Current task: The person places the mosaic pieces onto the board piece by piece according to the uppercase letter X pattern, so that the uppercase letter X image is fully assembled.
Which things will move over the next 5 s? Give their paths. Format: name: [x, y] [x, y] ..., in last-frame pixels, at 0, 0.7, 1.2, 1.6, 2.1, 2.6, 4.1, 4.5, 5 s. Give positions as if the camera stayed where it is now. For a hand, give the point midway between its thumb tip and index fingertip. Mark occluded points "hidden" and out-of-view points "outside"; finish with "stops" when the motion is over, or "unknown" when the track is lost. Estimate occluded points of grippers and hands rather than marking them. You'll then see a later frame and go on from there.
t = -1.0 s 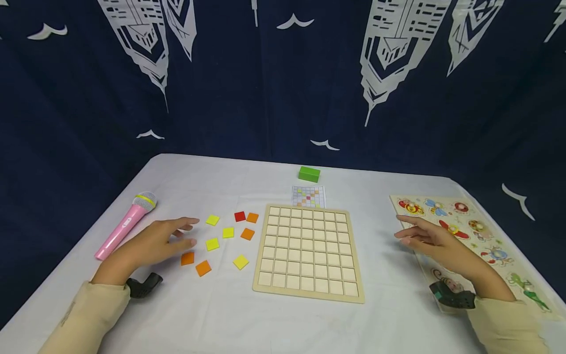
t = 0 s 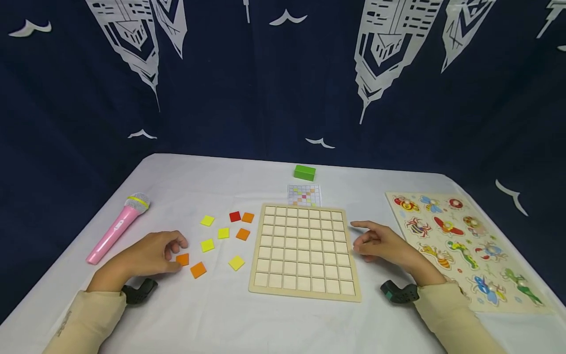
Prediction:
orange square mosaic tile: [182, 260] [183, 259] [186, 254] [191, 248] [202, 237] [214, 226] [262, 216] [268, 217] [276, 217]
left hand: [190, 259] [186, 264] [190, 259] [194, 252] [205, 240] [218, 228] [267, 217] [274, 217] [281, 218]

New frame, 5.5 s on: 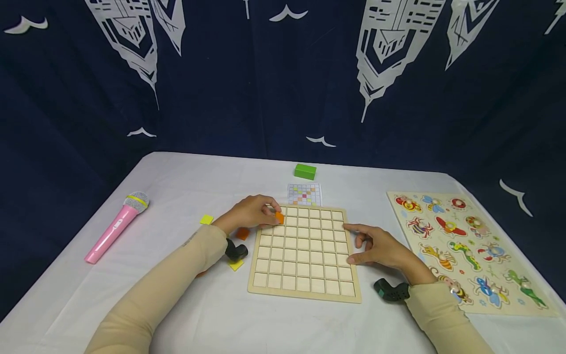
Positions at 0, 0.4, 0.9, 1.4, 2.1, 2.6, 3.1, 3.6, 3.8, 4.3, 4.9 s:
yellow square mosaic tile: [206, 219] [206, 219] [206, 219] [206, 219] [206, 219] [206, 219] [206, 220] [207, 214] [208, 210] [209, 203] [222, 199]
left hand: [285, 219] [286, 220] [284, 218] [266, 217] [224, 201] [212, 212] [211, 220] [213, 216] [214, 212] [215, 205] [226, 199]

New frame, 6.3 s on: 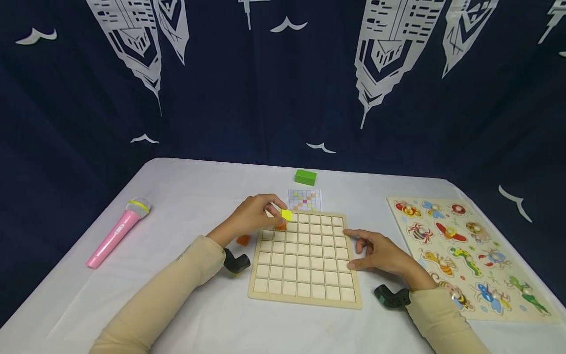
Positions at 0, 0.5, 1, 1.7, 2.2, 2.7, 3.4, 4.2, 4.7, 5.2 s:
yellow square mosaic tile: [287, 214] [300, 221] [310, 223] [322, 228] [325, 227] stops
left hand: [292, 216] [305, 223] [315, 225] [327, 230] [331, 229] [333, 229] [334, 230] [330, 231] [307, 223] [272, 209]

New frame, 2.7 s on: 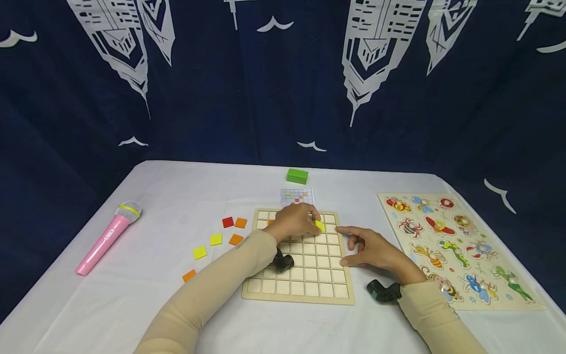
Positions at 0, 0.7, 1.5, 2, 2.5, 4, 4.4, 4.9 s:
left hand: [325, 227] [326, 228] [322, 229] [299, 222] [263, 208] [245, 224] [246, 223] [249, 219]

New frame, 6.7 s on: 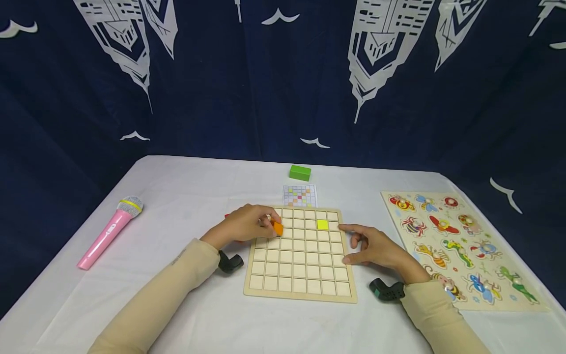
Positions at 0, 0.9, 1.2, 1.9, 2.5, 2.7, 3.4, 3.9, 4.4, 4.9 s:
left hand: [284, 230] [290, 234] [290, 234] [287, 233] [276, 228] [266, 233] [218, 234] [206, 247] stops

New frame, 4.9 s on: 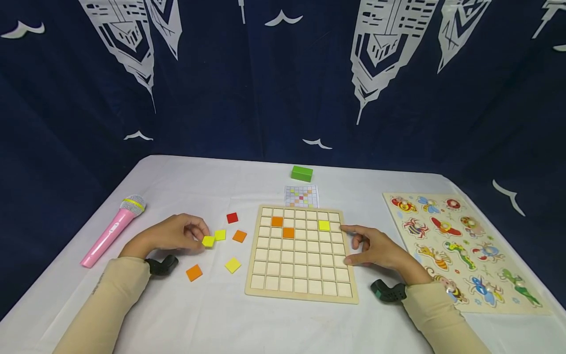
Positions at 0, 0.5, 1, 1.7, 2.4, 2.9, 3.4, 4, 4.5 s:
yellow square mosaic tile: [208, 241] [216, 231] [230, 230] [252, 228] [280, 230] [296, 230] [305, 229] [310, 231] [313, 234]
left hand: [211, 244] [218, 235] [231, 231] [254, 231] [284, 233] [301, 232] [310, 232] [315, 234] [317, 235]

